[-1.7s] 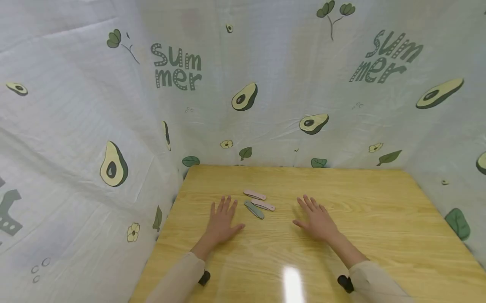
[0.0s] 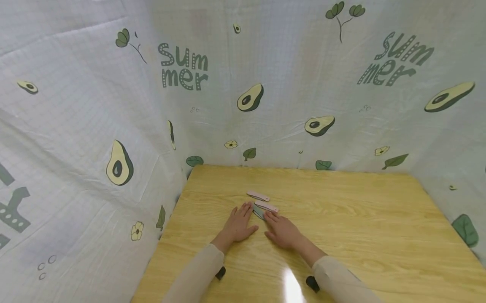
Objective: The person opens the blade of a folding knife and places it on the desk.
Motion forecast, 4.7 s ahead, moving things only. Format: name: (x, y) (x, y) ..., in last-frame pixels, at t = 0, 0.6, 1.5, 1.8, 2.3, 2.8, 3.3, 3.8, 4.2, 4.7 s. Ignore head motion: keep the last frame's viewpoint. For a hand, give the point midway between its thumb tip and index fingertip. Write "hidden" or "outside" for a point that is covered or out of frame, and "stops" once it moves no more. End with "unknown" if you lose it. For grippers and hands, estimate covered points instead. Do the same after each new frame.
green folding knife: (259, 212) (263, 213) (263, 213) (264, 214) (267, 220) (268, 224) (269, 222) (273, 216) stops
left hand: (257, 219) (257, 223) (254, 217) (255, 218) (257, 224) (258, 227) (260, 225) (263, 220) (266, 220) (266, 218)
right hand: (267, 225) (275, 223) (276, 218) (277, 220) (279, 225) (280, 228) (281, 227) (283, 220) stops

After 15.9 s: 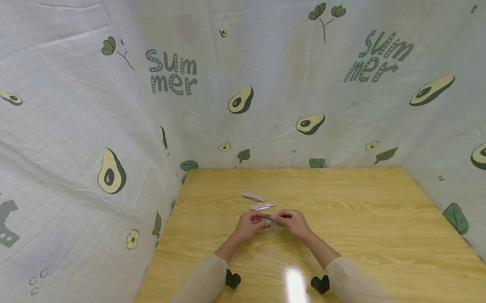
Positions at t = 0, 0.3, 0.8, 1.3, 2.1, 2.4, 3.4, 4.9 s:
left hand: (270, 224) (270, 224) (272, 225) (269, 229) (267, 227) (265, 225) (262, 216) (256, 214)
right hand: (275, 221) (275, 221) (280, 216) (285, 220) (290, 220) (293, 217) (299, 213) (304, 214)

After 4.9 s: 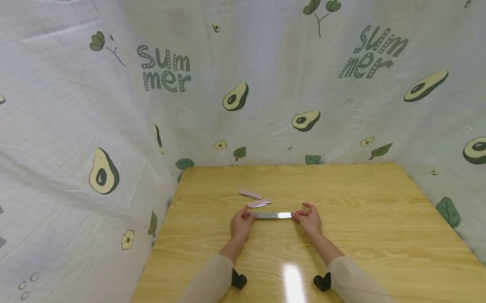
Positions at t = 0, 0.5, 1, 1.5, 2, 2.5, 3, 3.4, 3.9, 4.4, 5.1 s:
pink folding knife: (259, 203) (259, 203) (259, 203) (259, 203) (259, 203) (259, 204) (259, 205) (261, 203) (266, 205) (270, 209) (272, 210)
left hand: (253, 212) (252, 210) (252, 211) (246, 209) (245, 205) (247, 206) (248, 206) (250, 204) (258, 204) (263, 210) (266, 214)
right hand: (300, 211) (300, 210) (300, 212) (294, 201) (276, 197) (274, 199) (274, 200) (276, 198) (278, 199) (280, 205) (281, 212)

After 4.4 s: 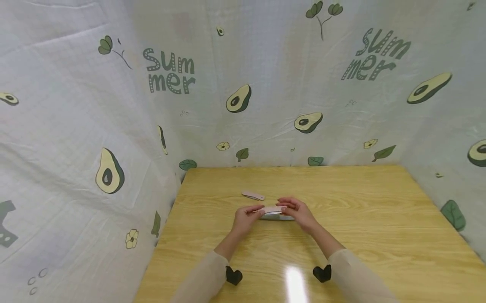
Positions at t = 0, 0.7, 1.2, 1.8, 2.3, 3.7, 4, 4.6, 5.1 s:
pink folding knife: (273, 210) (274, 211) (275, 211) (275, 213) (273, 217) (275, 222) (274, 221) (274, 219) (276, 227)
left hand: (265, 211) (268, 214) (269, 214) (270, 217) (274, 223) (267, 224) (262, 222) (259, 222) (263, 228)
right hand: (282, 206) (283, 213) (284, 215) (282, 216) (274, 221) (287, 206) (299, 210) (306, 226) (307, 225)

